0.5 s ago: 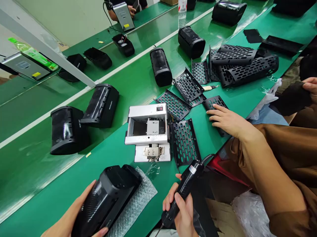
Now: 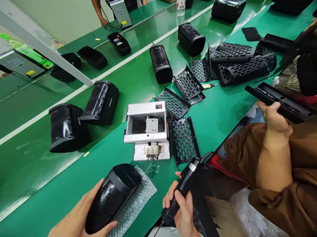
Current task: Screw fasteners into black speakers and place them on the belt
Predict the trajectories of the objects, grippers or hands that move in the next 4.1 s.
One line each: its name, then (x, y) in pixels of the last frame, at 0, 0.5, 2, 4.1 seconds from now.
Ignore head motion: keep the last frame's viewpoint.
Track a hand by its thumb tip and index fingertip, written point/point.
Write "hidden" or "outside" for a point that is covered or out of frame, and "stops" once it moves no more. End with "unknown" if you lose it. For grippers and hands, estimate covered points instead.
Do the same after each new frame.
black speaker with mesh grille: hidden (110, 198) (116, 211) hidden

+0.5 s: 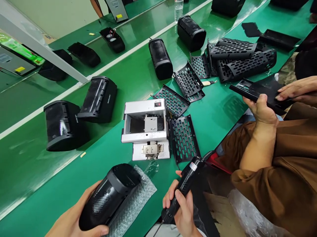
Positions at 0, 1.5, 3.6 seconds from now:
black speaker with mesh grille: (110, 197) (116, 211) hidden
left hand: (105, 215)/(102, 183) (134, 210)/(132, 196) unknown

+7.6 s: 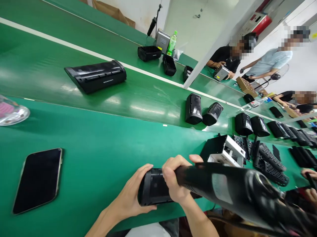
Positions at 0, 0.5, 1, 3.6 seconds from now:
black speaker with mesh grille: (166, 186) (165, 183) (164, 184) (163, 180)
black electric screwdriver: hidden outside (301, 175) (300, 177)
left hand: (155, 207)/(149, 167) (154, 191)/(148, 162) (155, 192)/(148, 163) (153, 187)/(147, 159)

